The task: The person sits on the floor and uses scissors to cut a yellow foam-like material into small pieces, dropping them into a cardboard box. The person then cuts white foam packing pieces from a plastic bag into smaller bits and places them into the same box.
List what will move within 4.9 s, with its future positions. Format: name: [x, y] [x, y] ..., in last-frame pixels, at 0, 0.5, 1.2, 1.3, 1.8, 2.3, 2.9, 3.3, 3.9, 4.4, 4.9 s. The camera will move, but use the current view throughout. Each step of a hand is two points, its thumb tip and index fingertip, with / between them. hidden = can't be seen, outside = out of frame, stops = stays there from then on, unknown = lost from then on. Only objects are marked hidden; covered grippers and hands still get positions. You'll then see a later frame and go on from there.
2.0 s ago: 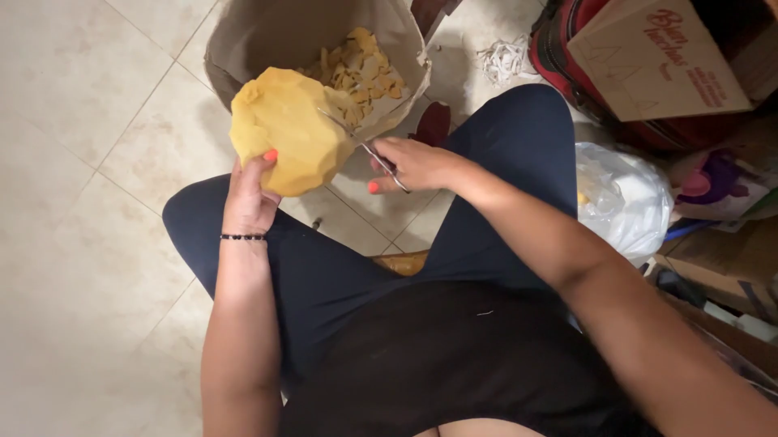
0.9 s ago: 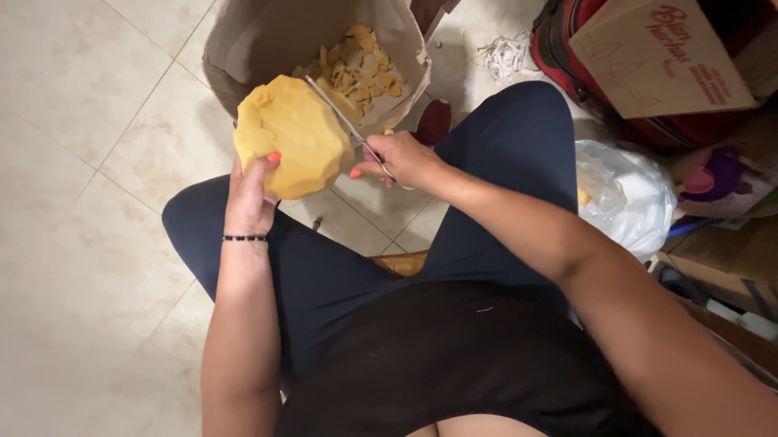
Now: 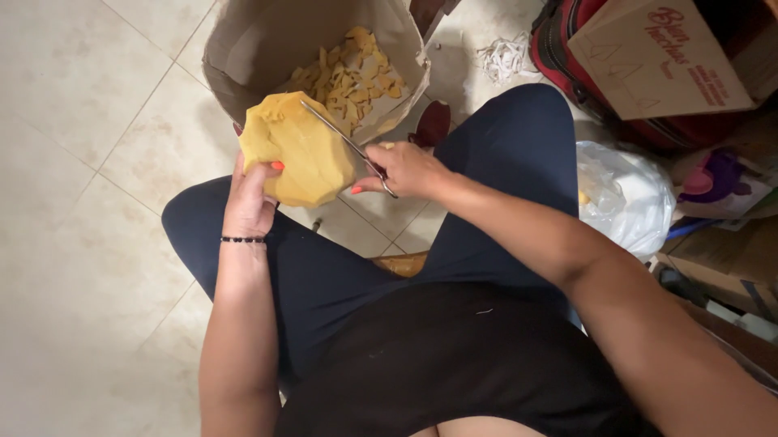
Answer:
rounded yellow foam piece: [298, 148] [297, 152] [293, 146] [293, 149] [312, 168] [256, 154] [253, 147] [258, 145] [267, 145] [266, 148] [286, 149]
metal scissors: [356, 149] [357, 145] [356, 136] [363, 131] [393, 89] [360, 149] [342, 133] [348, 136] [342, 131] [365, 124] [359, 126]
left hand: [280, 168]/[265, 138] [279, 155]/[258, 133] [273, 146]/[256, 134] [276, 151]/[254, 139] [300, 205]/[232, 138] [265, 178]/[252, 160] [268, 165]/[256, 151] [273, 162]/[257, 149] [281, 162]/[264, 149] [278, 165]/[259, 152] [300, 170]/[286, 152]
right hand: [356, 192]/[375, 171] [358, 197]/[374, 164] [352, 173]/[370, 169] [361, 164]/[376, 162] [364, 140]/[373, 109] [357, 206]/[378, 154] [337, 179]/[361, 166] [347, 183]/[363, 164] [334, 176]/[360, 169] [361, 169]/[388, 146] [360, 171]/[384, 151]

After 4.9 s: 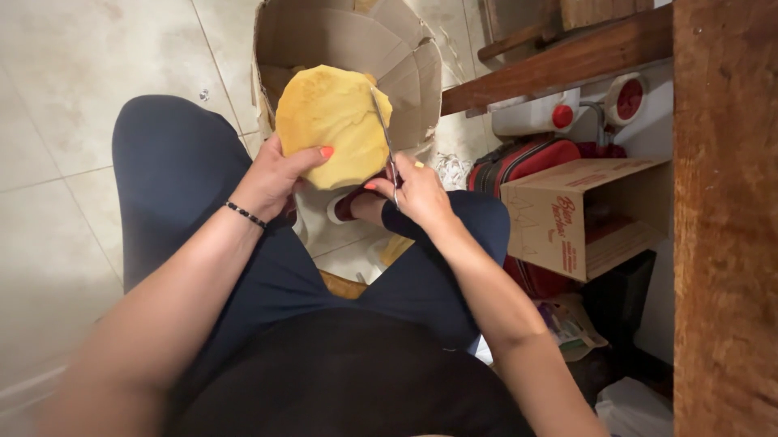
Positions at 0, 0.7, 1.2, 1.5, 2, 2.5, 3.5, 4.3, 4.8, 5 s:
rounded yellow foam piece: [333, 125] [339, 137] [329, 134] [337, 141] [345, 147] [344, 152] [348, 162] [354, 164] [355, 167] [349, 169]
metal scissors: [389, 148] [391, 145] [388, 152] [411, 157] [399, 148] [410, 151] [405, 170] [423, 185] [410, 180] [406, 180]
left hand: [338, 150]/[325, 127] [338, 161]/[329, 134] [325, 151]/[312, 128] [336, 159]/[322, 129] [339, 167]/[329, 134] [338, 169]/[314, 128] [340, 152]/[321, 118] [345, 167]/[333, 117] [344, 175]/[331, 113] [346, 165]/[328, 113]
right hand: [368, 183]/[393, 179] [372, 186]/[395, 173] [373, 185]/[388, 190] [395, 194]/[413, 180] [387, 193]/[415, 173] [401, 193]/[424, 187] [396, 208]/[420, 194] [411, 230]/[423, 194] [400, 226]/[424, 207] [397, 224]/[419, 210]

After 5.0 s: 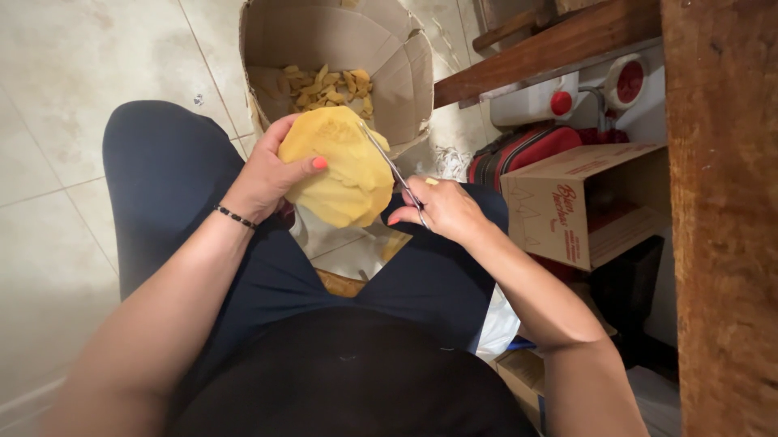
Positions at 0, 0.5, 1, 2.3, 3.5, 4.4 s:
rounded yellow foam piece: [337, 165] [341, 155] [341, 168] [333, 165] [330, 161] [352, 124]
metal scissors: [396, 174] [421, 162] [390, 171] [386, 155] [383, 167] [419, 112]
left hand: [332, 162]/[312, 110] [341, 163]/[336, 103] [342, 175]/[348, 128] [349, 155]/[337, 119] [342, 148]/[335, 109] [326, 135]/[312, 96]
right hand: [389, 218]/[412, 204] [414, 206]/[432, 187] [393, 220]/[414, 192] [383, 202]/[409, 172] [377, 206]/[402, 192] [396, 140]/[396, 147]

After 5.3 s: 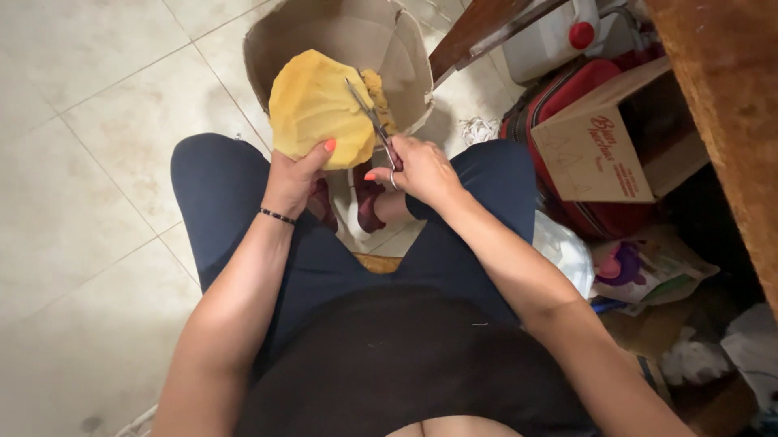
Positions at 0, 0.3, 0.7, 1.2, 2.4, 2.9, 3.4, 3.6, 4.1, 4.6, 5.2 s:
rounded yellow foam piece: [321, 110] [320, 108] [303, 105] [305, 113] [304, 103] [308, 101] [305, 105] [310, 111] [305, 106] [305, 110] [315, 99]
metal scissors: [377, 125] [376, 129] [380, 125] [377, 123] [379, 124] [365, 126] [364, 131] [362, 123] [361, 126] [360, 127] [389, 108]
left hand: [338, 134]/[322, 115] [335, 128]/[319, 113] [312, 125]/[298, 123] [301, 125]/[292, 117] [299, 120]/[293, 110] [314, 127]/[304, 113] [309, 133]/[295, 109] [314, 140]/[301, 113] [301, 130]/[293, 111] [299, 131]/[289, 112] [316, 130]/[312, 107]
right hand: [368, 173]/[398, 161] [365, 169]/[391, 166] [371, 160]/[389, 157] [368, 170]/[395, 146] [372, 158]/[385, 157] [353, 165]/[376, 158] [351, 163]/[365, 157] [346, 160]/[367, 154] [350, 164]/[367, 166] [348, 157]/[368, 163] [374, 134]/[372, 130]

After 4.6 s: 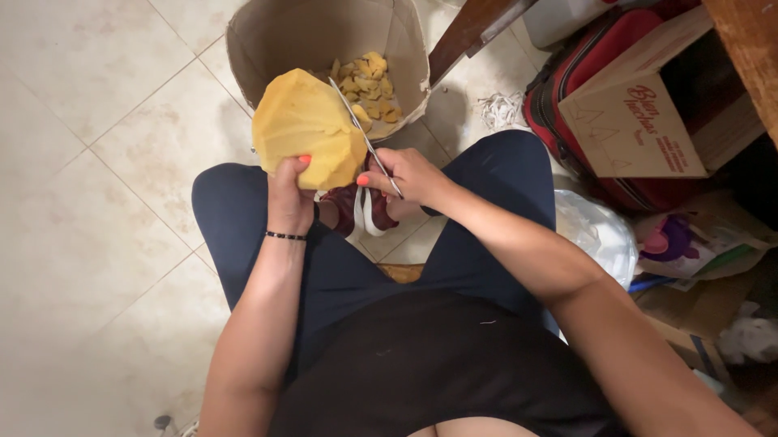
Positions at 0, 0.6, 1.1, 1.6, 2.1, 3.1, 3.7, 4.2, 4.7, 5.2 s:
rounded yellow foam piece: [309, 129] [316, 120] [342, 126] [302, 153] [301, 144] [309, 141] [298, 144] [305, 144] [305, 142] [314, 158]
metal scissors: [367, 141] [395, 119] [355, 193] [414, 156] [364, 129] [370, 138] [391, 132] [368, 149] [367, 144] [389, 157]
left hand: [305, 153]/[294, 132] [321, 153]/[315, 127] [342, 147]/[342, 115] [300, 173]/[281, 138] [298, 153]/[287, 132] [300, 155]/[289, 125] [289, 137]/[279, 120] [297, 143]/[293, 126] [289, 138]/[291, 128] [302, 147]/[300, 130]
right hand: [358, 175]/[380, 176] [380, 151]/[380, 142] [360, 214]/[372, 176] [399, 209]/[414, 169] [362, 172]/[387, 156] [370, 187]/[393, 164] [393, 175]/[397, 163] [365, 195]/[382, 180] [363, 187]/[385, 186] [391, 215]/[401, 171]

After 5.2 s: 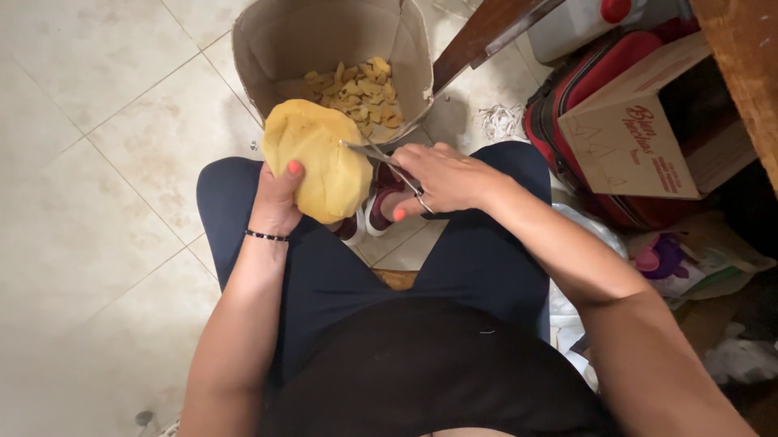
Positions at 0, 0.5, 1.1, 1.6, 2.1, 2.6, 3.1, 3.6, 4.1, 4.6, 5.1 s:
rounded yellow foam piece: [316, 159] [315, 161] [316, 157] [310, 149] [329, 150] [349, 121] hidden hidden hidden hidden hidden
metal scissors: [390, 163] [372, 165] [366, 152] [379, 150] [378, 125] [452, 170] [644, 287] [593, 255] hidden hidden hidden
translucent plastic bag of foam pieces: [588, 237] [588, 237] [588, 237] [588, 237] [588, 237] [588, 237] [588, 237] [573, 262] [653, 291] [626, 274] [520, 146]
yellow foam slab: hidden hidden hidden hidden hidden [599, 244] [599, 244] [599, 244] [632, 233] [563, 209] [506, 91]
left hand: [304, 148]/[303, 130] [306, 148]/[303, 133] [308, 142]/[303, 131] [293, 131]/[293, 125] [318, 132]/[318, 130] [343, 141]/[317, 87] unknown
right hand: [390, 220]/[402, 176] [370, 210]/[393, 194] [367, 196]/[387, 180] [388, 181]/[394, 188] [371, 164]/[390, 167] [439, 224]/[443, 199] [604, 285]/[629, 288] [565, 257]/[580, 260] [711, 396]/[716, 377] [702, 331]/[697, 325] [609, 136]/[598, 135]

